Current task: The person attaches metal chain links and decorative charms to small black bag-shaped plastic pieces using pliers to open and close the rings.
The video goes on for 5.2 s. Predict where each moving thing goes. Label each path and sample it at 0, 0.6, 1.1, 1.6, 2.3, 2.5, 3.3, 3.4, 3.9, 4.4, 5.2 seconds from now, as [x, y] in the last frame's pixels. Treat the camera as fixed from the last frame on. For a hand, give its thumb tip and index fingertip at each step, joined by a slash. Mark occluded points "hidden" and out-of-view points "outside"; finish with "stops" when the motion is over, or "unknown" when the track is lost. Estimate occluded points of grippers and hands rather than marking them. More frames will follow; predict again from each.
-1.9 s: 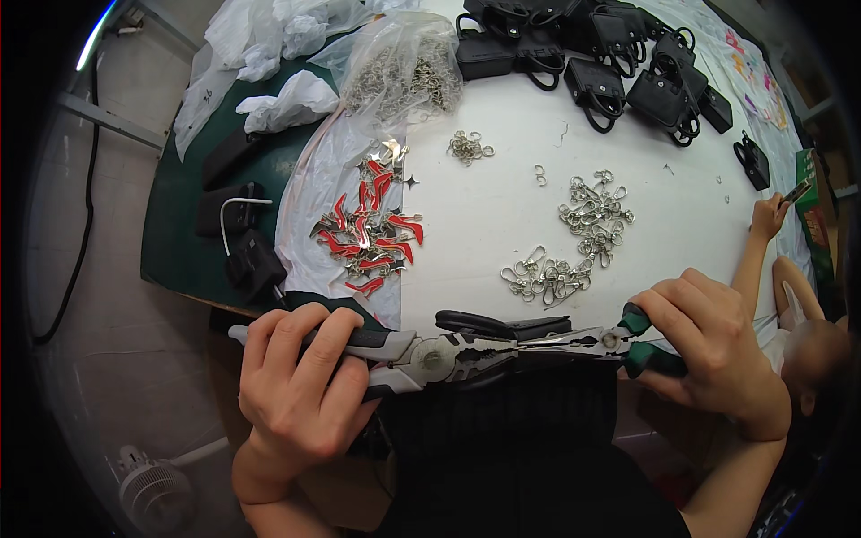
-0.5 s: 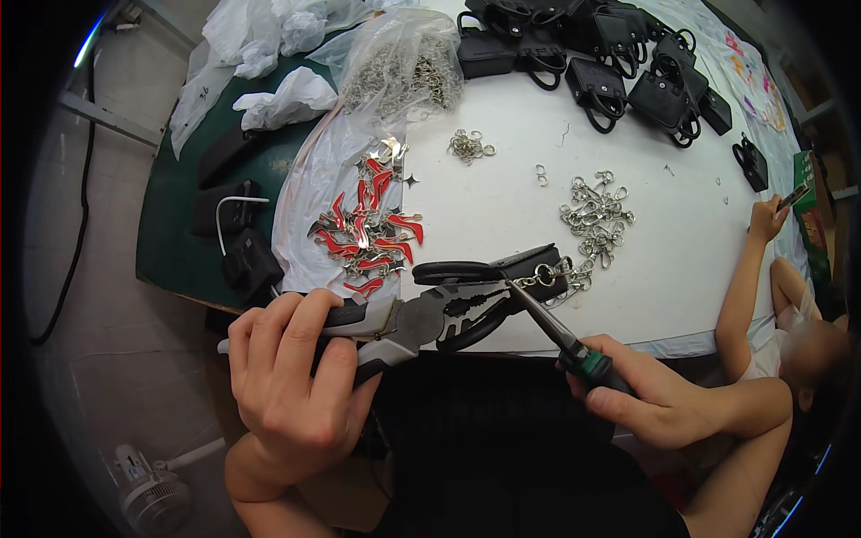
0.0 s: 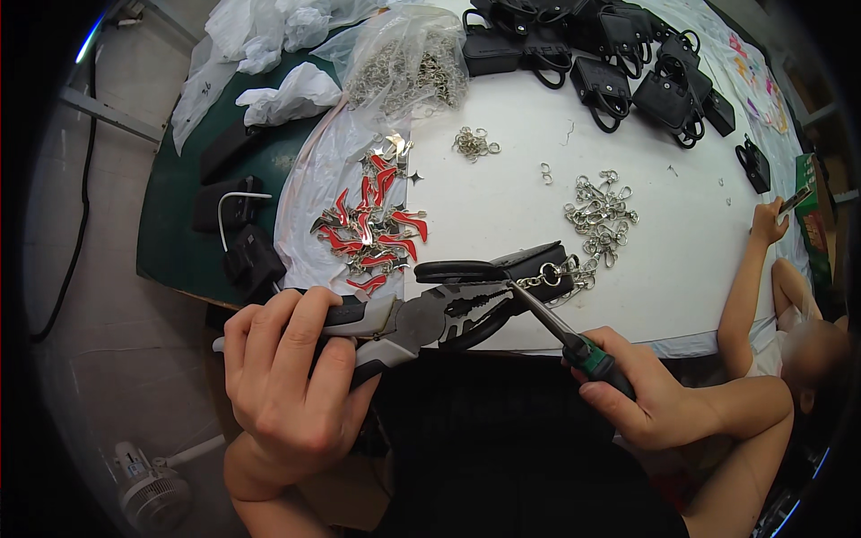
gray-handled combination pliers: [394, 328] [404, 347] [393, 355] [378, 365] [382, 375] [384, 373] [382, 375] [391, 370] [386, 382] [382, 387] [387, 396]
green-handled needle-nose pliers: [576, 346] [593, 355] [619, 340] [617, 326] [618, 331] [623, 334] [622, 342] [628, 343] [628, 350] [633, 356] [631, 367]
miniature black handbag: [527, 278] [520, 324] [510, 299] [515, 332] [495, 324] [502, 332] [497, 330] [508, 324] [506, 343] [511, 337] [511, 355]
left hand: [366, 371]/[335, 345] [391, 384]/[360, 349] [372, 385]/[339, 353] [352, 398]/[318, 377] [353, 407]/[314, 388] [353, 406]/[317, 388] [351, 411]/[314, 390] [355, 406]/[319, 383] [351, 411]/[317, 391] [351, 415]/[316, 387] [353, 426]/[323, 397]
right hand: [572, 399]/[570, 354] [624, 375]/[591, 378] [630, 400]/[633, 317] [620, 379]/[643, 282] [625, 381]/[644, 276] [626, 387]/[651, 284] [623, 390]/[651, 288] [629, 390]/[661, 290] [627, 395]/[657, 295] [630, 409]/[661, 305] [647, 383]/[675, 284]

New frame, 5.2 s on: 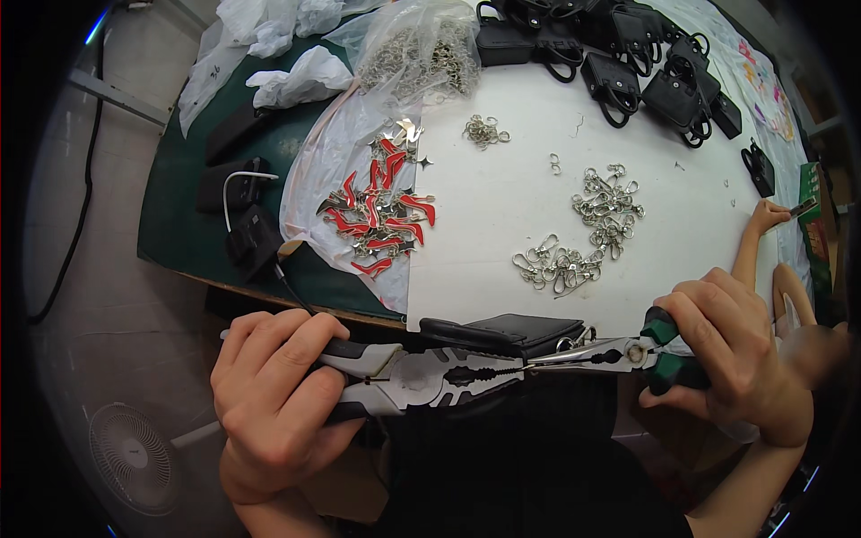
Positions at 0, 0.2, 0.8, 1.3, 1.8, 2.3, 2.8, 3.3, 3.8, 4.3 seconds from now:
gray-handled combination pliers: [390, 379] [392, 360] [397, 317] [438, 284] stops
green-handled needle-nose pliers: [639, 354] [638, 354] [651, 302] [633, 314] [697, 216] [694, 208] stops
miniature black handbag: [522, 335] [522, 338] [565, 279] [542, 297] [497, 209] stops
red high-heel charm with chain: hidden hidden hidden hidden hidden [407, 147] [404, 118] [447, 101] [502, 134] [559, 101]
small metal jump ring: [554, 159] [554, 159] [554, 159] [554, 159] [554, 159] [554, 162] [555, 165] [482, 149] [524, 116] [556, 88]
right hand: [652, 373]/[681, 275] [653, 366]/[682, 272] [663, 326]/[687, 248] [646, 299]/[669, 233] [687, 236]/[715, 212] [558, 177]/[557, 165] [558, 169]/[553, 162] [495, 161]/[491, 155] [534, 126]/[531, 125] [565, 94]/[563, 98]

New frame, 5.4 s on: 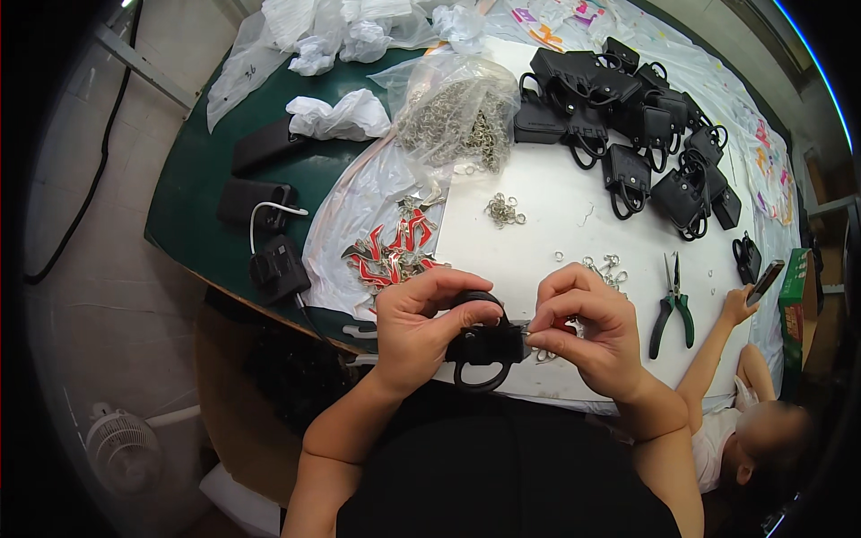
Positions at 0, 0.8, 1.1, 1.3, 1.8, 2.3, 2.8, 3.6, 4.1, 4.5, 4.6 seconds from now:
gray-handled combination pliers: [366, 346] [366, 346] [366, 346] [366, 346] [366, 346] [366, 346] [366, 346] [449, 346] [402, 344] [444, 360] [447, 359]
miniature black handbag: [487, 342] [495, 353] [497, 353] [496, 350] [492, 352] [487, 344] [481, 300] [507, 298] [526, 309] [516, 322] [528, 317]
small metal jump ring: [527, 332] [509, 323] [509, 321] [509, 320] [506, 324] [507, 321] [510, 318] hidden hidden [540, 363] [541, 363]
left hand: [489, 305]/[486, 282] [490, 333]/[496, 308] [495, 337]/[499, 308] [491, 330]/[494, 307] [494, 336]/[492, 312] [496, 337]/[493, 310] [493, 330]/[503, 316] [456, 365]/[444, 338] [399, 371]/[380, 356] [410, 390]/[404, 360] [409, 387]/[404, 360]
right hand: [524, 341]/[528, 332] [511, 338]/[509, 316] [507, 338]/[512, 316] [507, 334]/[512, 313] [506, 341]/[509, 320] [513, 338]/[513, 324] [513, 318]/[523, 309] [537, 332]/[545, 322] [553, 348]/[564, 337] [545, 365]/[555, 353] [546, 370]/[556, 357]

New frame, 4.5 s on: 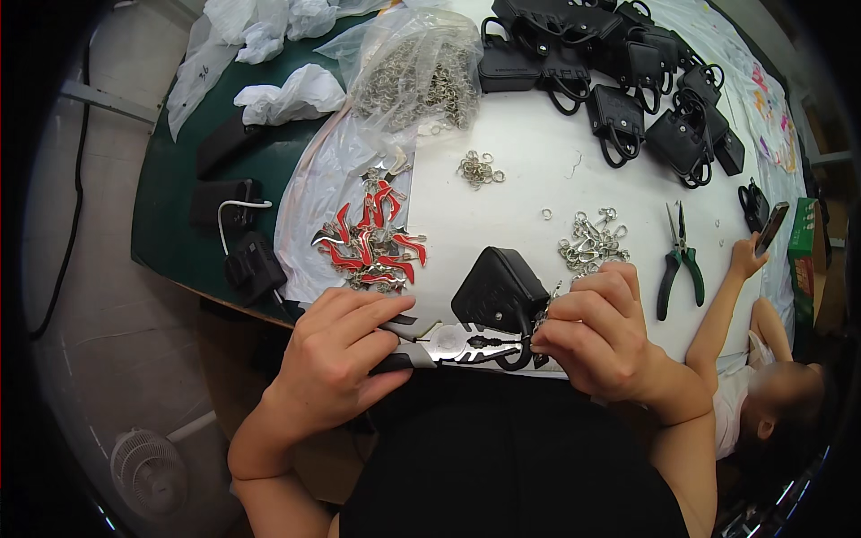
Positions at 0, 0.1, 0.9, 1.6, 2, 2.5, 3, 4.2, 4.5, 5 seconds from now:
gray-handled combination pliers: [428, 343] [430, 342] [403, 317] [388, 310] [389, 327] [392, 327] [394, 326] [388, 323] [389, 328] [398, 324]
green-handled needle-nose pliers: [681, 250] [681, 250] [681, 250] [633, 314] [596, 339] [595, 352] [597, 355] [605, 339] [603, 345] [601, 354]
miniature black handbag: [500, 296] [513, 289] [482, 269] [470, 272] [477, 284] [468, 284] [471, 289] [480, 285] [485, 292] [483, 293]
red high-heel charm with chain: hidden hidden [529, 276] [522, 280] [521, 313] hidden hidden [535, 294] [535, 306] [556, 302]
small metal jump ring: [530, 342] [530, 342] [510, 328] [492, 315] [498, 335] [501, 342] [505, 343] [504, 332] [503, 341] [508, 340]
left hand: [396, 378]/[382, 350] [394, 376]/[382, 350] [389, 343]/[396, 284] [379, 327]/[381, 278] [389, 336]/[381, 292] [371, 331]/[382, 281] [376, 326]/[388, 276] [373, 327]/[386, 280] [373, 333]/[384, 286] [373, 313]/[386, 272]
right hand: [538, 342]/[546, 330] [539, 347]/[547, 335] [655, 286]/[694, 237] [626, 352]/[636, 298] [600, 361]/[624, 294] [582, 398]/[604, 325] [587, 407]/[598, 337] [594, 369]/[624, 299] [595, 372]/[623, 304] [588, 398]/[611, 330]

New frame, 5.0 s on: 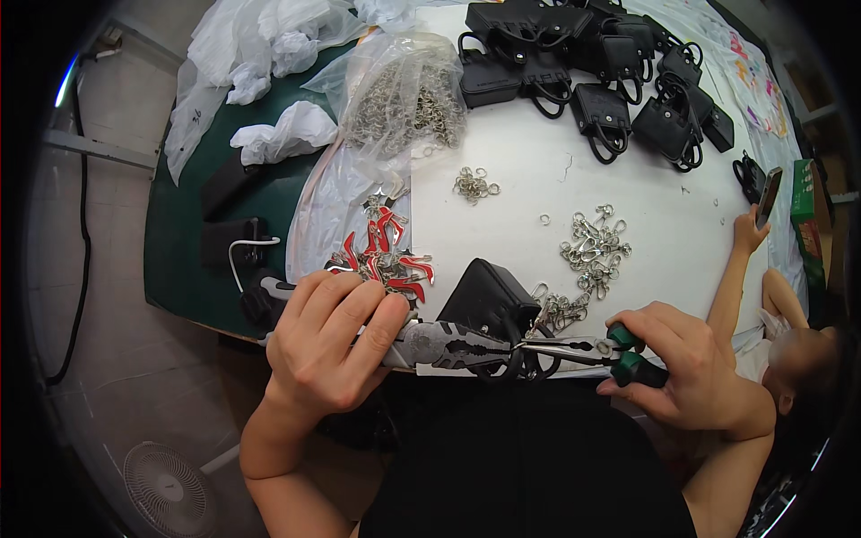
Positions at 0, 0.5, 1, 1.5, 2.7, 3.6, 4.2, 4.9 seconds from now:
gray-handled combination pliers: [410, 343] [392, 325] [442, 341] [450, 342] stops
green-handled needle-nose pliers: [608, 351] [630, 330] [640, 342] [669, 254] [681, 250] stops
miniature black handbag: [488, 305] [523, 301] [524, 322] [523, 335] [408, 386] hidden hidden hidden
red high-heel charm with chain: [560, 305] [577, 299] [581, 303] [575, 320] [481, 346] hidden hidden hidden
small metal jump ring: [517, 347] [538, 329] [551, 358] hidden hidden hidden hidden hidden
small metal jump ring: [543, 219] [543, 219] [543, 219] [543, 219] [543, 219] [590, 206] [645, 181] [582, 239]
silver swivel clasp with chain: hidden hidden hidden hidden hidden hidden [569, 251] [571, 220]
left hand: [386, 334]/[393, 295] [402, 338]/[391, 296] [462, 363]/[458, 324] [525, 378]/[537, 295] [404, 420]/[398, 356] [493, 196]/[494, 174] [564, 266]/[563, 248] [568, 204]/[565, 199]
right hand: [603, 394]/[618, 325] [623, 358]/[645, 296] [627, 355]/[651, 294] [661, 277]/[680, 241] [540, 315]/[520, 293] [589, 214]/[588, 201] [638, 187]/[637, 175] [578, 245]/[572, 236]

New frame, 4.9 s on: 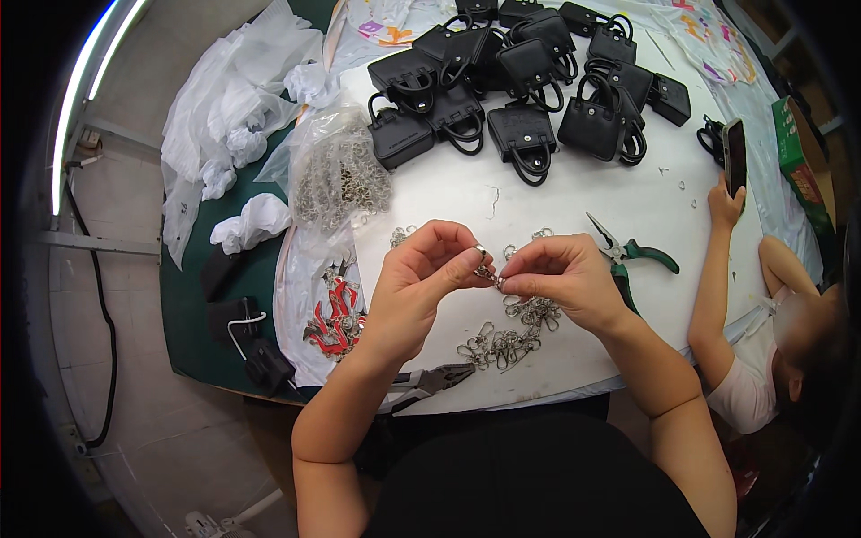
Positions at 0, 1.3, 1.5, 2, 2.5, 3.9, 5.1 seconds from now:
gray-handled combination pliers: [414, 386] [414, 386] [414, 386] [414, 386] [414, 386] [370, 394] [359, 399]
green-handled needle-nose pliers: [620, 254] [620, 254] [620, 254] [620, 254] [620, 254] [620, 254] [645, 246]
miniature black handbag: [522, 133] [527, 132] [529, 156] [493, 293] [455, 299] [452, 380] [432, 374]
small metal jump ring: [499, 281] [574, 201] [587, 194] [527, 279] hidden hidden [425, 366]
silver swivel clasp with chain: [484, 265] [610, 222] [564, 193] [530, 295] hidden [470, 350] [430, 358]
left hand: [475, 251]/[477, 245] [523, 178]/[528, 152] [528, 161]/[524, 148] [505, 320]/[496, 237] [493, 336]/[473, 277] [357, 414]/[333, 406] [365, 415]/[341, 387]
right hand: [505, 283]/[501, 275] [575, 212]/[581, 205] [587, 206]/[592, 197] [534, 287]/[532, 278] [504, 312]/[504, 298] [477, 381]/[486, 374] [650, 276]/[661, 232]

